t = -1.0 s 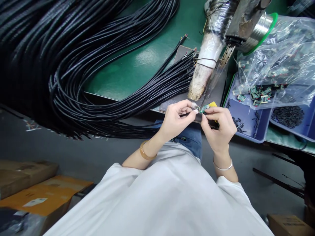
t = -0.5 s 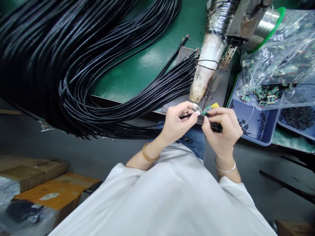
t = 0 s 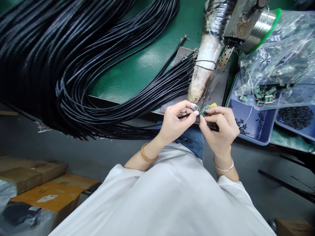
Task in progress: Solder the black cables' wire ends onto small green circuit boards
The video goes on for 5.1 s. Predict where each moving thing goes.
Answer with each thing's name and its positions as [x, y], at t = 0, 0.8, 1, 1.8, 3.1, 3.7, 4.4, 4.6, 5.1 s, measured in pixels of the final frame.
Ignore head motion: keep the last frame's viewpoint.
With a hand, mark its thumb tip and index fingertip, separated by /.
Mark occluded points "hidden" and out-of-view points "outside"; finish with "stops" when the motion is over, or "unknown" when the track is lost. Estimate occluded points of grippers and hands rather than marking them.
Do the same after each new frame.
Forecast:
small green circuit board: [205, 109] [206, 110] [206, 110] [194, 133] hidden hidden hidden hidden hidden
black cable with stripped wire ends: [184, 117] [185, 117] [185, 116] [180, 134] hidden hidden hidden hidden hidden
small green circuit board: hidden hidden hidden hidden [246, 98] [199, 126] [204, 135] [230, 120] [208, 123]
black cable with stripped wire ends: hidden hidden hidden hidden hidden [187, 126] [193, 124] [195, 129] [188, 124]
left hand: [198, 113]/[196, 112] [198, 114]/[196, 114] [198, 114]/[197, 113] [187, 135]/[190, 135] [186, 149]/[189, 147] [203, 134]/[197, 130] [200, 128]/[195, 127] [206, 129]/[203, 130] [196, 123]/[193, 124]
right hand: [202, 117]/[204, 122] [208, 118]/[208, 121] [207, 117]/[207, 119] [229, 144]/[233, 147] [249, 103]/[250, 104] [207, 129]/[209, 131] [207, 135]/[212, 139] [228, 125]/[229, 127] [209, 131]/[206, 131]

